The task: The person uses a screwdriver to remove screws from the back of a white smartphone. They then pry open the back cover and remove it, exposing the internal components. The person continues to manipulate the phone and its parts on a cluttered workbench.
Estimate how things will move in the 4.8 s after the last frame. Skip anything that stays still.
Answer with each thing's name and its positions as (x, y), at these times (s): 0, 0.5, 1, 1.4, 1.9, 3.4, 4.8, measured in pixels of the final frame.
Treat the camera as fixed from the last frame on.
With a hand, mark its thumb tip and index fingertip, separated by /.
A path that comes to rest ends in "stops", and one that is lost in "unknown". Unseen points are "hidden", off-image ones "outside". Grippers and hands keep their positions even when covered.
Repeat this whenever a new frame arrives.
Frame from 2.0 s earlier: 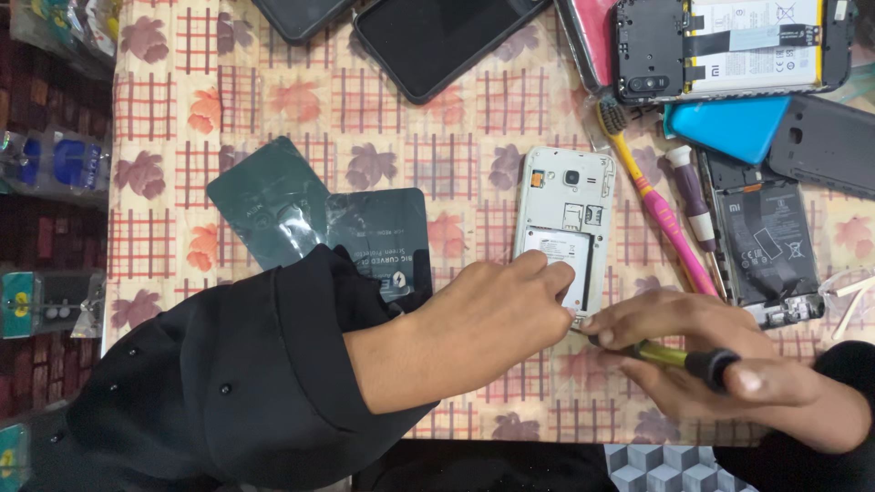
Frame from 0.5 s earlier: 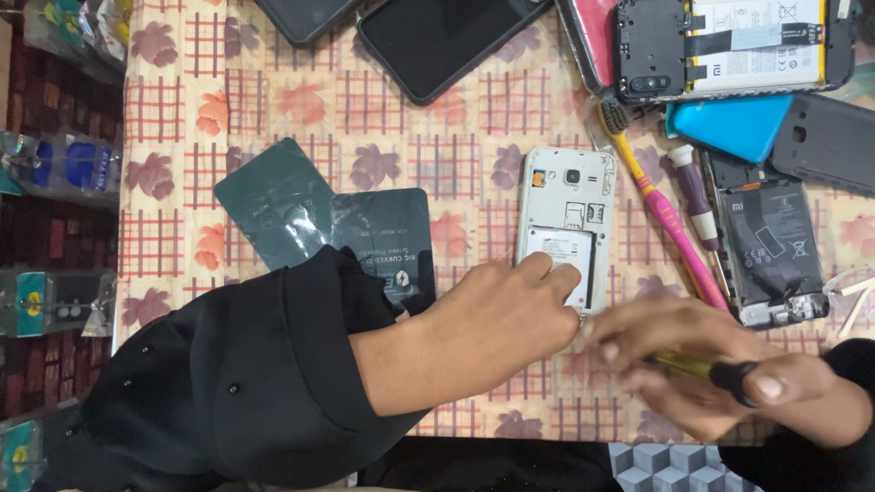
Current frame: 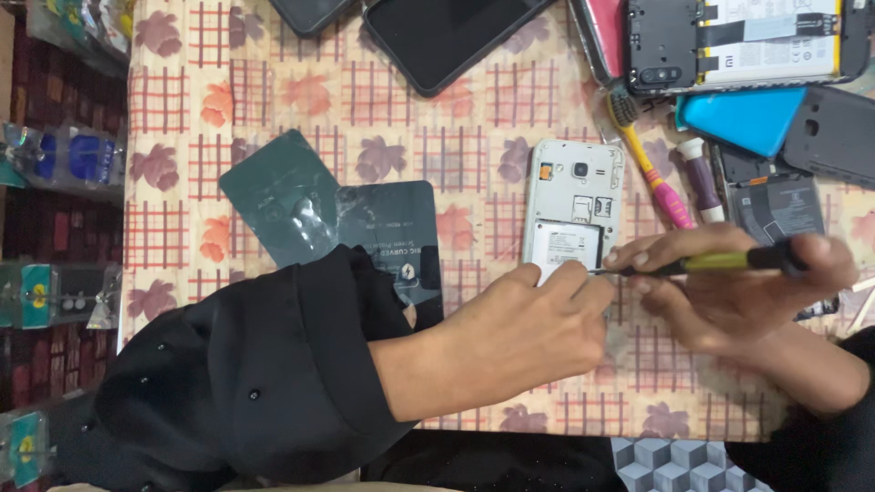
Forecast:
green and black screwdriver: (700, 264) (695, 257) (696, 246) (695, 246) (692, 257) (707, 336) (681, 354)
left hand: (566, 337)/(549, 334) (581, 326)/(565, 308) (577, 322)/(594, 292) (534, 301)/(553, 273) (471, 222)/(481, 203) (545, 332)/(535, 329) (542, 332)/(541, 329)
right hand: (655, 279)/(780, 255) (641, 275)/(758, 243) (637, 259)/(757, 209) (646, 259)/(780, 209) (646, 276)/(766, 237) (656, 335)/(666, 312) (721, 379)/(660, 323)

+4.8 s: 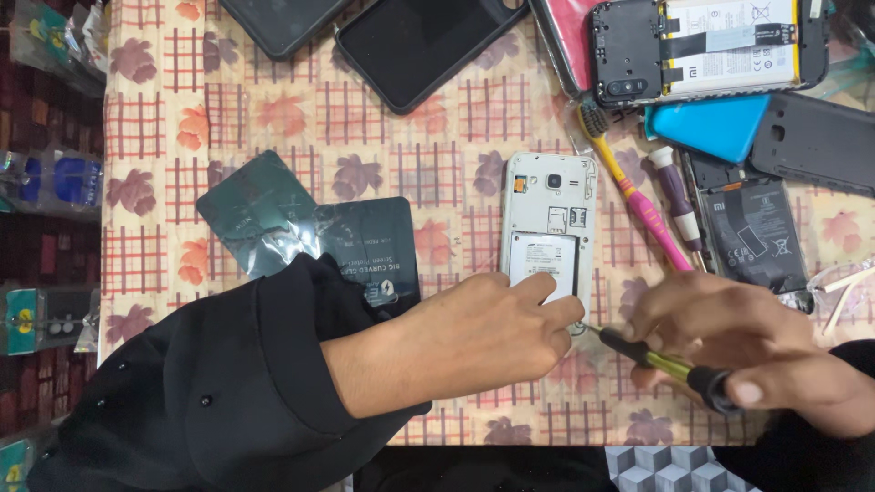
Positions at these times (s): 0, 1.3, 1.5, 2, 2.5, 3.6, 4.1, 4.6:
green and black screwdriver: (659, 362) (657, 367) (654, 360) (668, 358) (663, 352) (627, 410) (661, 392) (590, 423)
right hand: (700, 387)/(637, 332) (724, 377)/(648, 352) (700, 385)/(617, 357) (736, 368)/(648, 343) (713, 358)/(622, 335) (626, 415)/(631, 418) (673, 450)/(626, 377) (622, 407)/(626, 404)

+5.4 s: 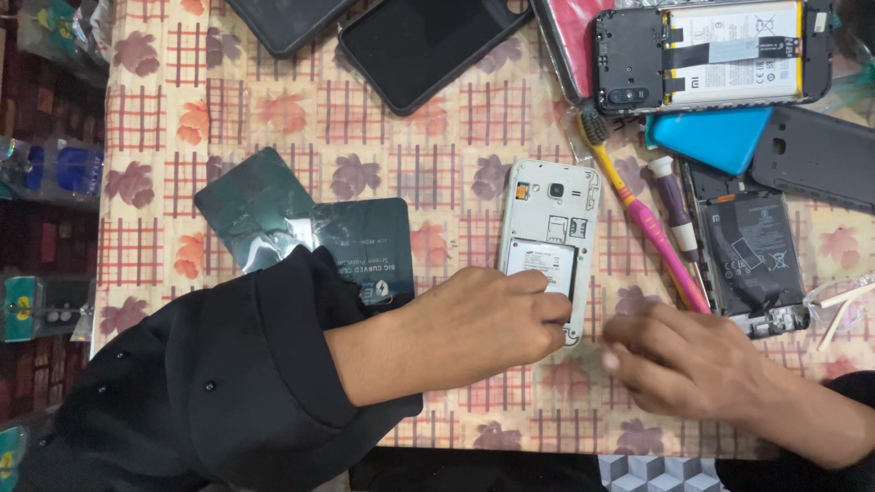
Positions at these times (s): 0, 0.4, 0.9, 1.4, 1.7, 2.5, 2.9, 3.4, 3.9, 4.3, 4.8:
white smartphone with back cover off: (545, 251) (548, 252) (551, 257) (550, 258) (545, 257) (548, 263) (550, 260) (548, 261) (555, 292) (562, 319) (560, 321)
green and black screwdriver: (592, 373) (596, 344) (582, 358) (574, 350) (600, 335) (582, 356) (568, 354) (573, 350) (598, 301) (470, 240) (470, 251)
left hand: (522, 339)/(538, 340) (527, 339)/(546, 331) (538, 343)/(537, 317) (536, 344)/(538, 323) (536, 347)/(539, 318) (539, 356)/(529, 323) (536, 346)/(537, 322) (537, 345)/(543, 323) (542, 394)/(561, 379) (542, 406)/(538, 395) (538, 402)/(542, 392)
right hand: (621, 353)/(614, 344) (590, 357)/(589, 309) (576, 370)/(570, 316) (577, 377)/(575, 322) (595, 357)/(595, 303) (559, 387)/(558, 310) (563, 386)/(550, 298) (574, 390)/(576, 367) (585, 314)/(593, 243) (490, 255)/(435, 227) (466, 272)/(442, 253)

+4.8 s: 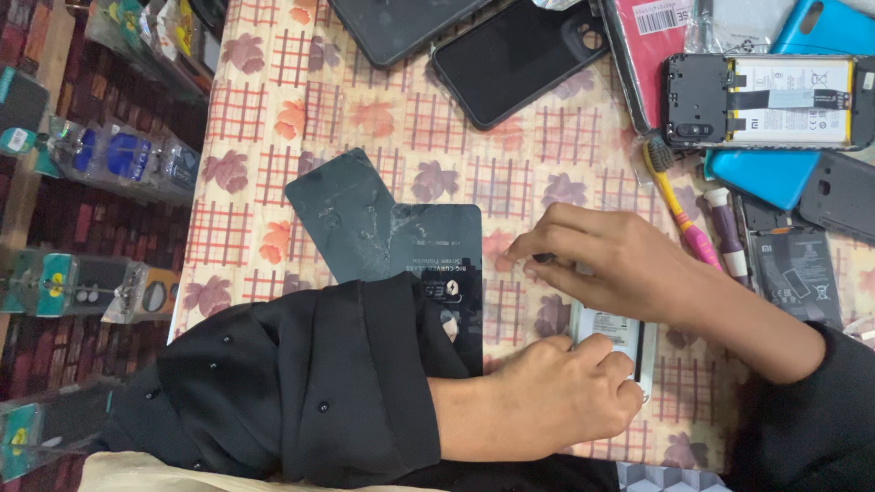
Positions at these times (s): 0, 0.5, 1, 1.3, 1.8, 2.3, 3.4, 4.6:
white smartphone with back cover off: (614, 328) (619, 316) (618, 324) (617, 323) (616, 320) (617, 320) (615, 319) (622, 355)
green and black screwdriver: (543, 256) (670, 225) (732, 250) (704, 253) (703, 251) (693, 262) (698, 268) (681, 276)
left hand: (589, 404)/(596, 393) (608, 393)/(622, 367) (612, 417)/(630, 330) (612, 417)/(628, 331) (615, 415)/(628, 327) (613, 414)/(626, 327) (613, 412)/(627, 326) (615, 452)/(633, 361)
right hand: (535, 275)/(517, 254) (669, 221)/(711, 170) (675, 270)/(799, 224) (665, 279)/(765, 232) (662, 281)/(753, 222) (656, 292)/(739, 240) (657, 283)/(734, 243) (733, 282)/(673, 277)

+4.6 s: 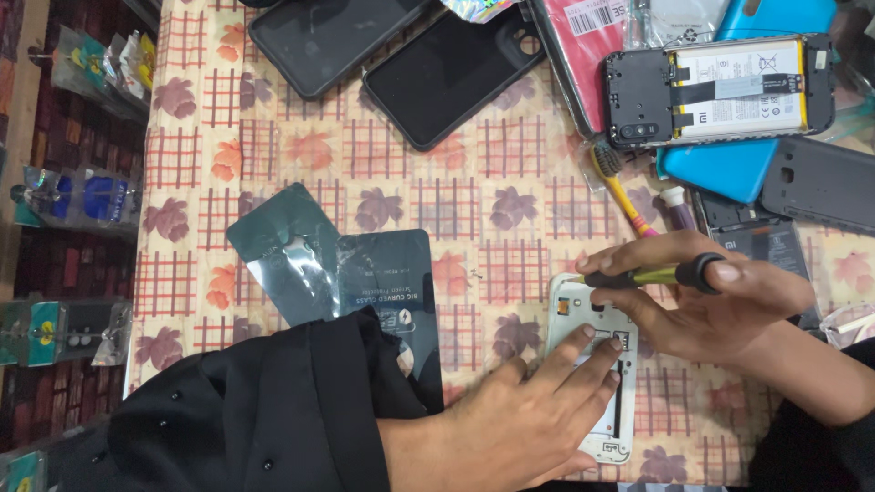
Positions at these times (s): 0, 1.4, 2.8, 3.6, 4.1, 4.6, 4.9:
green and black screwdriver: (645, 277) (630, 288) (644, 297) (680, 289) (677, 280) (677, 288) (666, 281)
right hand: (701, 280)/(637, 279) (619, 315)/(679, 275) (689, 308)/(603, 309) (647, 313)/(702, 256) (635, 303)/(704, 247) (657, 320)/(688, 284) (649, 317)/(645, 260)

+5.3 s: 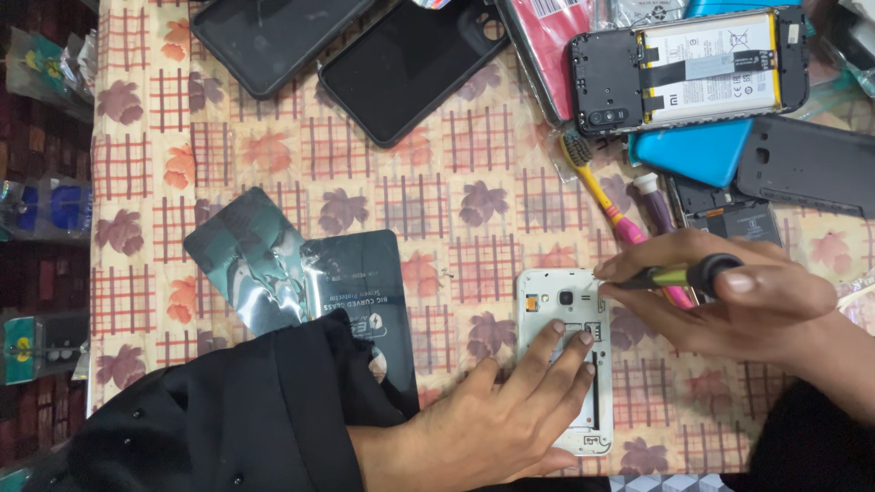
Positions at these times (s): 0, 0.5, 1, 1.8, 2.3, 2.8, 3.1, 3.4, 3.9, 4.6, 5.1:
green and black screwdriver: (663, 277) (645, 313) (635, 323) (646, 333) (634, 337) (662, 380) (681, 378) (656, 376) (607, 391) (631, 377) (605, 397)
left hand: (569, 462)/(577, 363) (570, 463)/(573, 364) (571, 464)/(573, 363) (570, 464)/(572, 365) (571, 465)/(574, 366) (568, 459)/(573, 363) (572, 460)/(572, 366) (573, 461)/(570, 367) (568, 461)/(562, 374) (566, 459)/(569, 374) (558, 460)/(559, 379)
right hand: (702, 282)/(632, 286) (692, 315)/(610, 320) (610, 337)/(660, 319) (646, 347)/(595, 334) (613, 351)/(674, 349) (700, 420)/(609, 340) (701, 403)/(639, 365) (655, 396)/(678, 381) (610, 405)/(618, 411) (626, 399)/(601, 384) (622, 421)/(621, 419)

